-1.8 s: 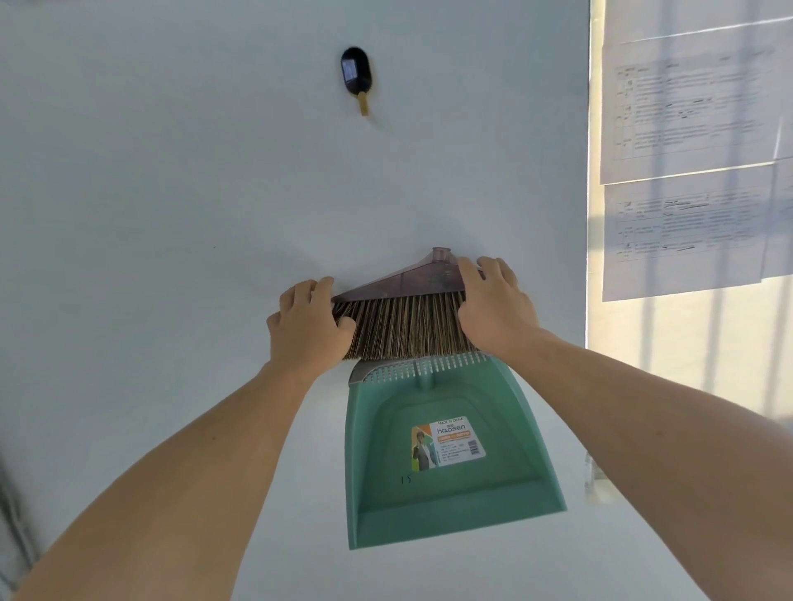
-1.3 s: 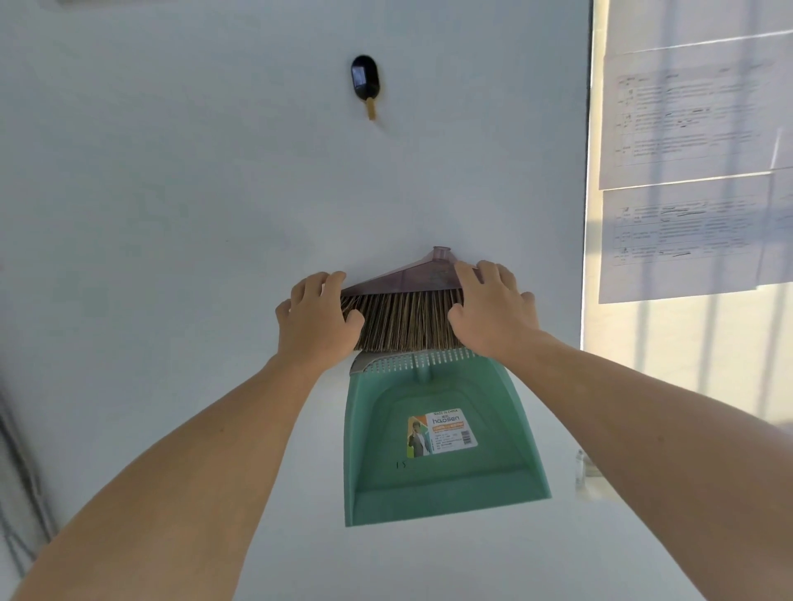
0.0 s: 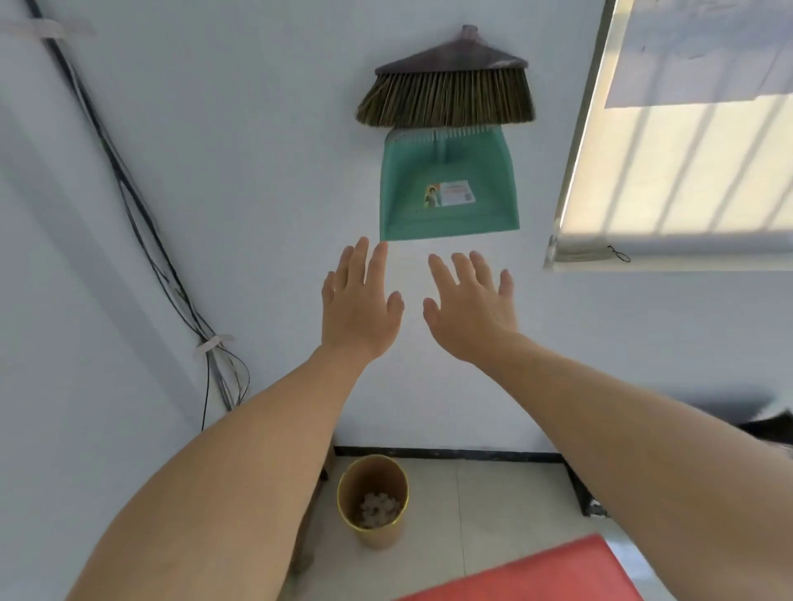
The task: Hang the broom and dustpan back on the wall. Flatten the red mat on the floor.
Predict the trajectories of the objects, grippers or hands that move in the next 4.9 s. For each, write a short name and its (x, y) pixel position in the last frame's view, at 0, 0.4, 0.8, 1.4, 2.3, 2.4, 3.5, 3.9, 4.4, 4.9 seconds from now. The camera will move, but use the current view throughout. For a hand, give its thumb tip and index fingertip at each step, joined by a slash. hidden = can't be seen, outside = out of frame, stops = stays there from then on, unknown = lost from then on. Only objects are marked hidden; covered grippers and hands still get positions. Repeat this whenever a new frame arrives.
red floor mat: (545, 580) (545, 580) (545, 580) (545, 580) outside outside outside outside outside outside
left hand: (392, 287)/(378, 239) (438, 462)/(414, 421) outside/(451, 575) outside outside outside outside outside outside outside
right hand: (428, 295)/(436, 251) (485, 475)/(479, 436) outside/(512, 586) outside outside outside outside outside outside outside

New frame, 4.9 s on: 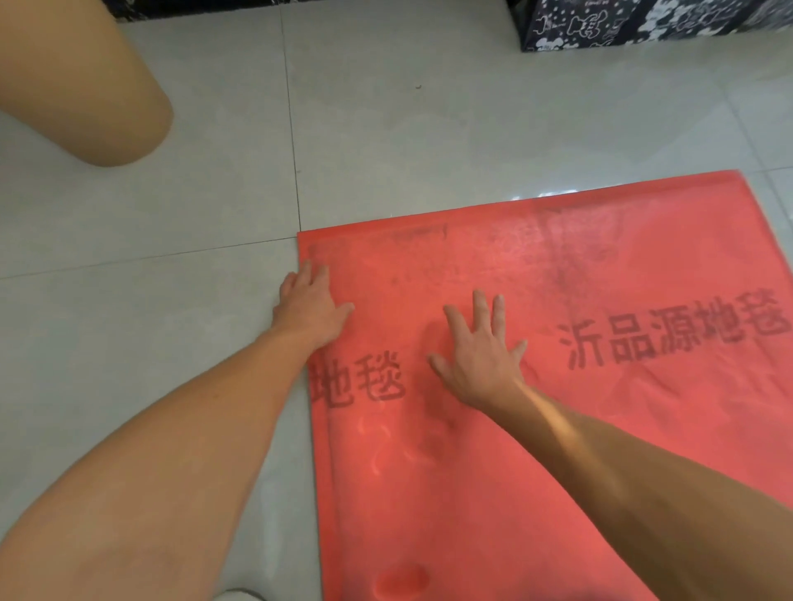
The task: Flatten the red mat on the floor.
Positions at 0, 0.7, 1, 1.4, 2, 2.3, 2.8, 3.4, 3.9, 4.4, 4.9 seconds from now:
left hand: (351, 301)/(319, 260) (366, 289)/(322, 233) (366, 290)/(321, 234) (366, 294)/(323, 237) (361, 292)/(326, 234) (361, 296)/(330, 221) (362, 299)/(331, 225) (368, 298)/(342, 228) (386, 284)/(343, 229) (363, 270)/(341, 230) (444, 248)/(419, 198)
right hand: (433, 354)/(447, 307) (365, 283)/(378, 226) (366, 284)/(378, 228) (370, 290)/(381, 232) (367, 290)/(377, 226) (367, 290)/(377, 227) (365, 291)/(377, 227) (366, 289)/(376, 226) (377, 268)/(390, 221) (463, 233)/(475, 206) (494, 224)/(504, 202)

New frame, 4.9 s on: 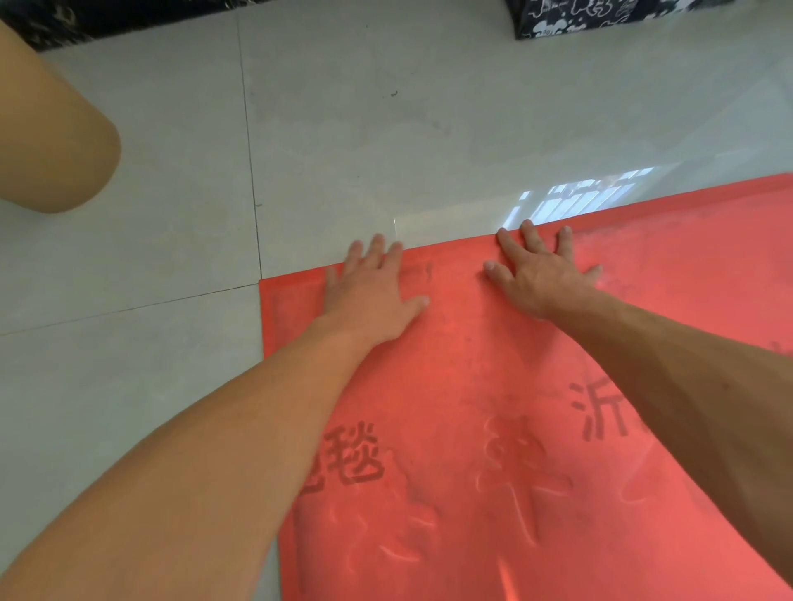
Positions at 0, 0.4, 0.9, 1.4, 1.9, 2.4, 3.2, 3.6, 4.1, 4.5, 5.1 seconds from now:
left hand: (426, 295)/(395, 233) (478, 305)/(440, 240) (321, 310)/(291, 268) (319, 353)/(271, 315) (318, 366)/(273, 330) (338, 457)/(282, 405) (343, 600)/(292, 533) outside/(299, 564) outside outside (395, 595)/(375, 513)
right hand: (487, 259)/(499, 228) (494, 257)/(504, 227) (495, 253)/(502, 227) (491, 258)/(504, 227) (311, 346)/(305, 299) (295, 355)/(296, 332) (277, 486)/(266, 433) (323, 557)/(296, 492) (344, 559)/(295, 493) (335, 565)/(295, 500) (457, 530)/(463, 463)

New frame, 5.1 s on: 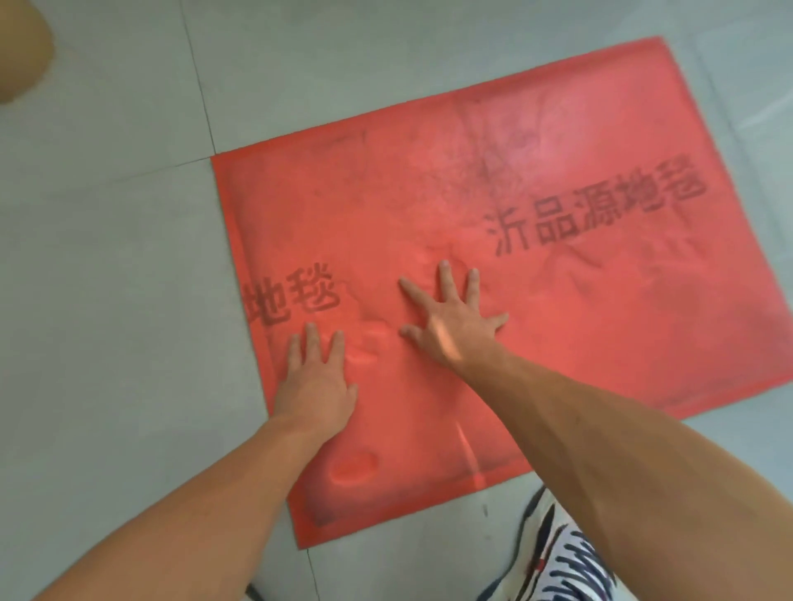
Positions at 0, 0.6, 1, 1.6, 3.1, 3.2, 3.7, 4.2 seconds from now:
left hand: (356, 380)/(335, 328) (382, 286)/(356, 208) (380, 285)/(355, 203) (394, 264)/(362, 201) (464, 182)/(440, 99) stops
right hand: (401, 326)/(403, 278) (439, 204)/(456, 148) (464, 142)/(489, 73) (470, 145)/(488, 79) (584, 67)/(611, 42) (595, 55)/(621, 39) (613, 59)/(650, 39) (610, 60)/(651, 41)

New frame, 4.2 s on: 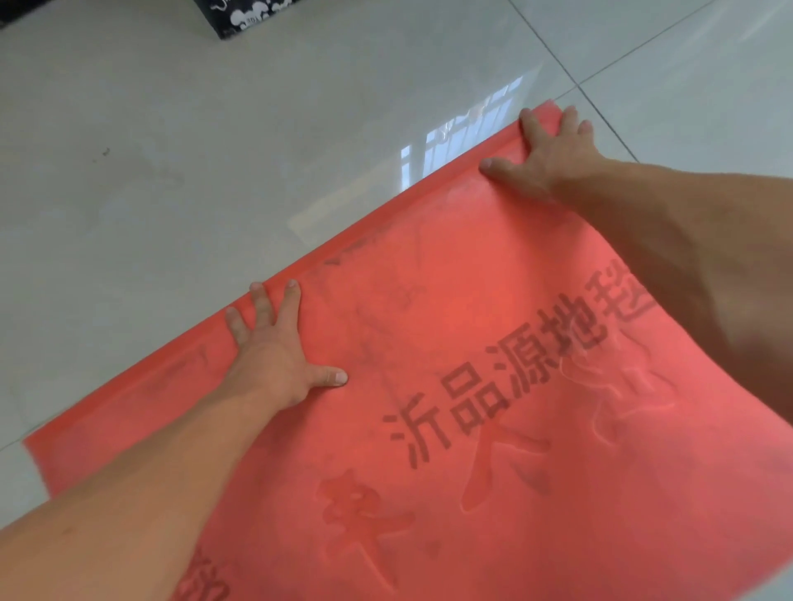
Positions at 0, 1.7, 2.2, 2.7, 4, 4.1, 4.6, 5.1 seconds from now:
right hand: (485, 162)/(532, 111) (706, 423)/(773, 396) (744, 489)/outside (687, 555)/(767, 566) outside/(506, 566) outside/(504, 569) outside outside

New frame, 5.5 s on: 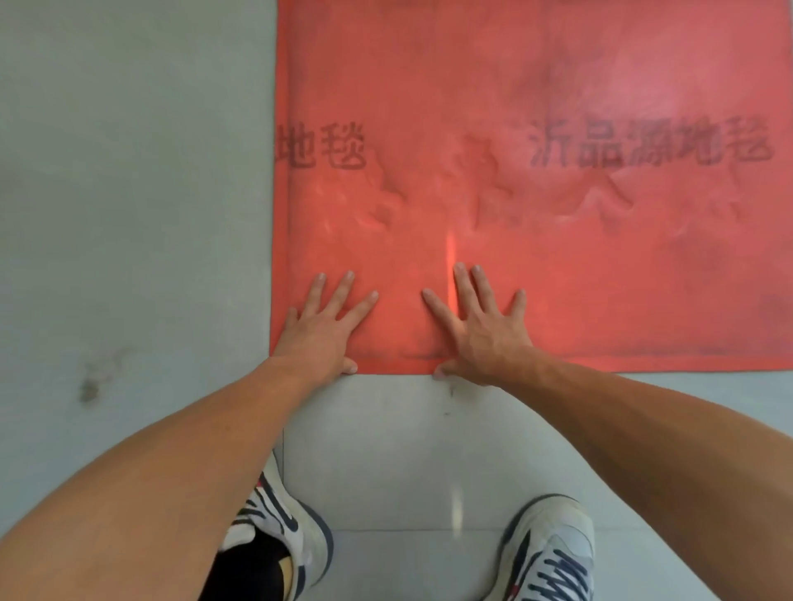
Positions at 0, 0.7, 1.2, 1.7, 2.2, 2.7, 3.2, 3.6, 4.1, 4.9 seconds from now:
left hand: (355, 366)/(374, 286) (321, 357)/(357, 287) (428, 355)/(456, 277) (484, 356)/(518, 283) (544, 358)/(585, 294) (540, 356)/(584, 294) (526, 328)/(541, 254) (378, 297)/(313, 261) (373, 312)/(307, 286) (444, 270)/(419, 235)
right hand: (432, 366)/(430, 282) (450, 358)/(431, 286) (519, 361)/(508, 286) (562, 356)/(574, 284) (608, 357)/(634, 287) (647, 360)/(680, 282) (643, 335)/(685, 286) (726, 318)/(791, 323) (696, 315)/(774, 323) (654, 299)/(692, 282)

